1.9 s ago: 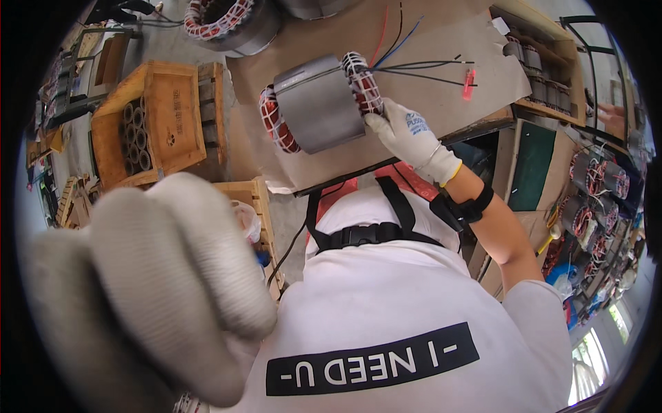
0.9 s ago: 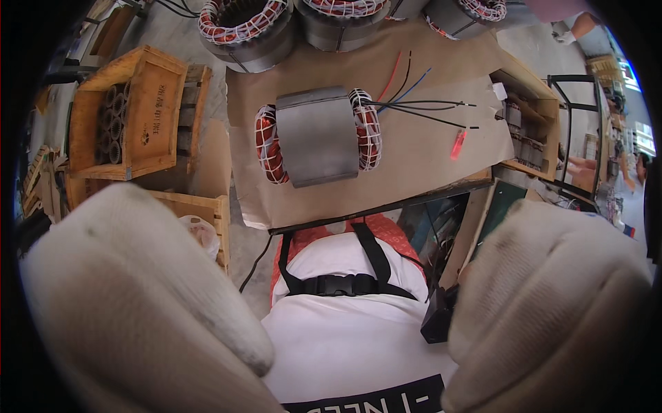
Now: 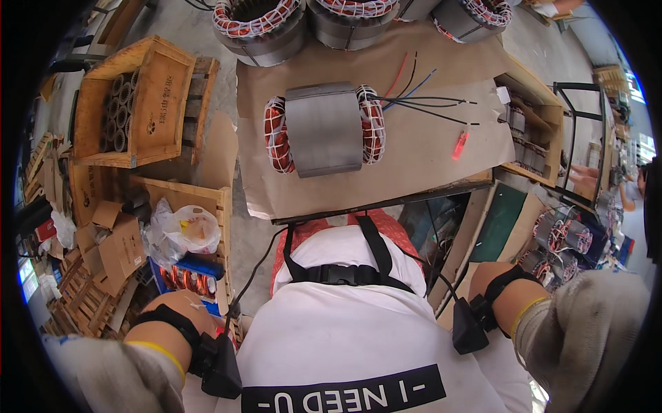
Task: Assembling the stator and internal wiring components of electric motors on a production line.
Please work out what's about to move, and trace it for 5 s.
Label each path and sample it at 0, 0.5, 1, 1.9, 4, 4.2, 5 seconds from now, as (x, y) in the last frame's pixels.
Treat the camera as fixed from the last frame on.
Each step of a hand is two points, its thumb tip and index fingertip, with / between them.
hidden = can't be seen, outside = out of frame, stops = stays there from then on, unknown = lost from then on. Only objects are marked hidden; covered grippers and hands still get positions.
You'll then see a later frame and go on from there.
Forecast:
wound motor stator: (324, 130) (324, 130) (324, 130) (359, 133) (282, 140) (271, 170) (275, 141)
right hand: (430, 206)/(432, 183) (453, 237)/(459, 216) (502, 218)/(510, 200) (365, 147)/(362, 139) (445, 152)/(455, 139) (445, 152)/(456, 138) (454, 155)/(457, 146)

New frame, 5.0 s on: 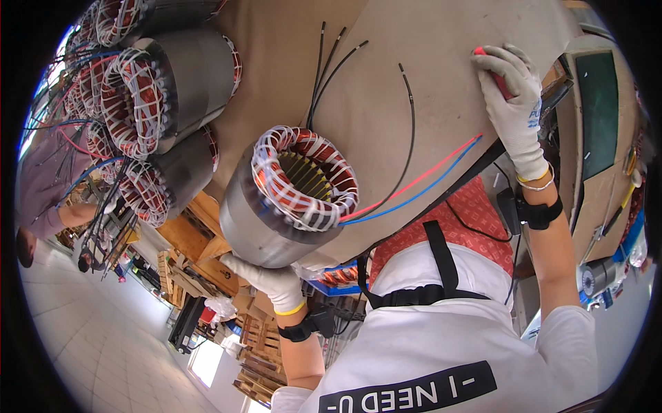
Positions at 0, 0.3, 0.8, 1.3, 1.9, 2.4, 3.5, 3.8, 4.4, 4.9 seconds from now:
wound motor stator: (287, 198) (255, 178) (266, 175) (295, 237) (312, 251) (294, 242) (289, 292) (280, 325) outside outside
red lighter: (494, 74) (469, 93) (475, 103) stops
red, blue and black lead wires: (409, 191) (409, 191) (409, 191) (409, 191) (409, 191) (409, 191) (418, 223) (325, 230) (256, 314) (275, 332)
left hand: (234, 260)/(228, 236) (236, 226)/(220, 216) (218, 235)/(223, 213) (267, 258)/(280, 225) (312, 262)/(319, 221) (279, 260)/(264, 228) (354, 280)/(332, 266) (352, 274)/(340, 272) (286, 384)/(267, 369) (279, 401)/(268, 378)
right hand: (484, 69)/(478, 53) (483, 74)/(475, 56) (473, 78)/(466, 59) (342, 243)/(354, 208) (322, 270)/(342, 206) (298, 277)/(309, 246) (363, 282)/(349, 281) (339, 323)/(333, 317) (279, 391)/(262, 384) (253, 411)/(245, 389)

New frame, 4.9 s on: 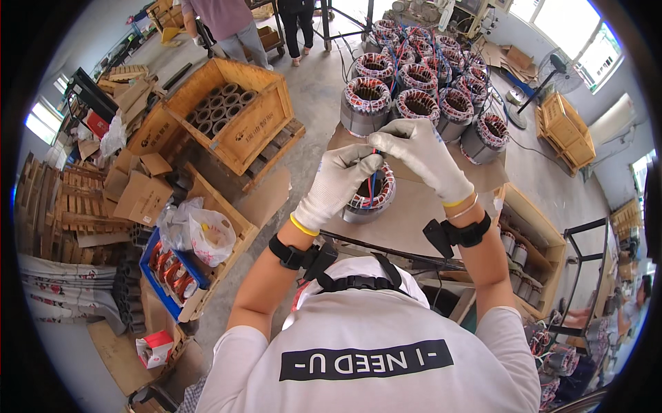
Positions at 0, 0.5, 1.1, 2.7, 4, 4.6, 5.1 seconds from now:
red, blue and black lead wires: (373, 167) (368, 161) (395, 171) (368, 158) (369, 152) (372, 160) (375, 179)
left hand: (380, 161)/(381, 158) (372, 155)/(377, 151) (397, 170)/(403, 165) (376, 157)/(382, 161) (374, 142)/(382, 143) (374, 143)/(382, 146) (360, 211)/(368, 190)
right hand: (376, 141)/(377, 141) (387, 189)/(381, 183) (370, 209)/(373, 204) (367, 132)/(373, 140) (371, 120)/(369, 127) (372, 216)/(370, 207) (369, 210)/(373, 207)

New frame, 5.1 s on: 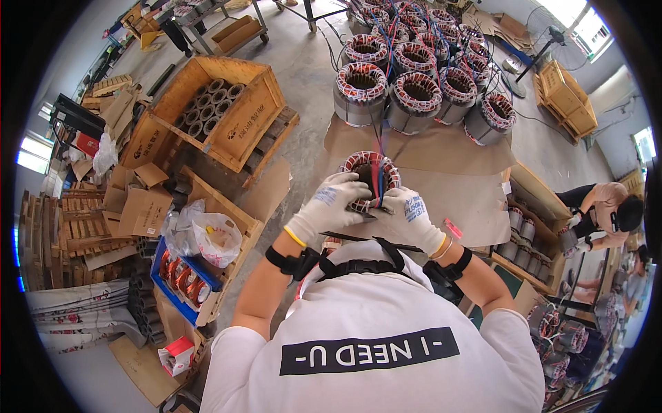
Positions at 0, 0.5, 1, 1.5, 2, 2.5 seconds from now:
red, blue and black lead wires: (380, 180) (383, 169) (378, 165) (372, 158) (378, 180) (377, 182)
left hand: (365, 215)/(373, 191) (383, 189)/(382, 185) (382, 167)/(386, 161) (375, 162)/(379, 159) (385, 174)/(381, 158) (376, 143)/(378, 123)
right hand: (375, 211)/(379, 207) (379, 185)/(381, 178) (379, 139)/(379, 138) (394, 140)/(384, 144) (384, 214)/(388, 191) (398, 200)/(400, 196)

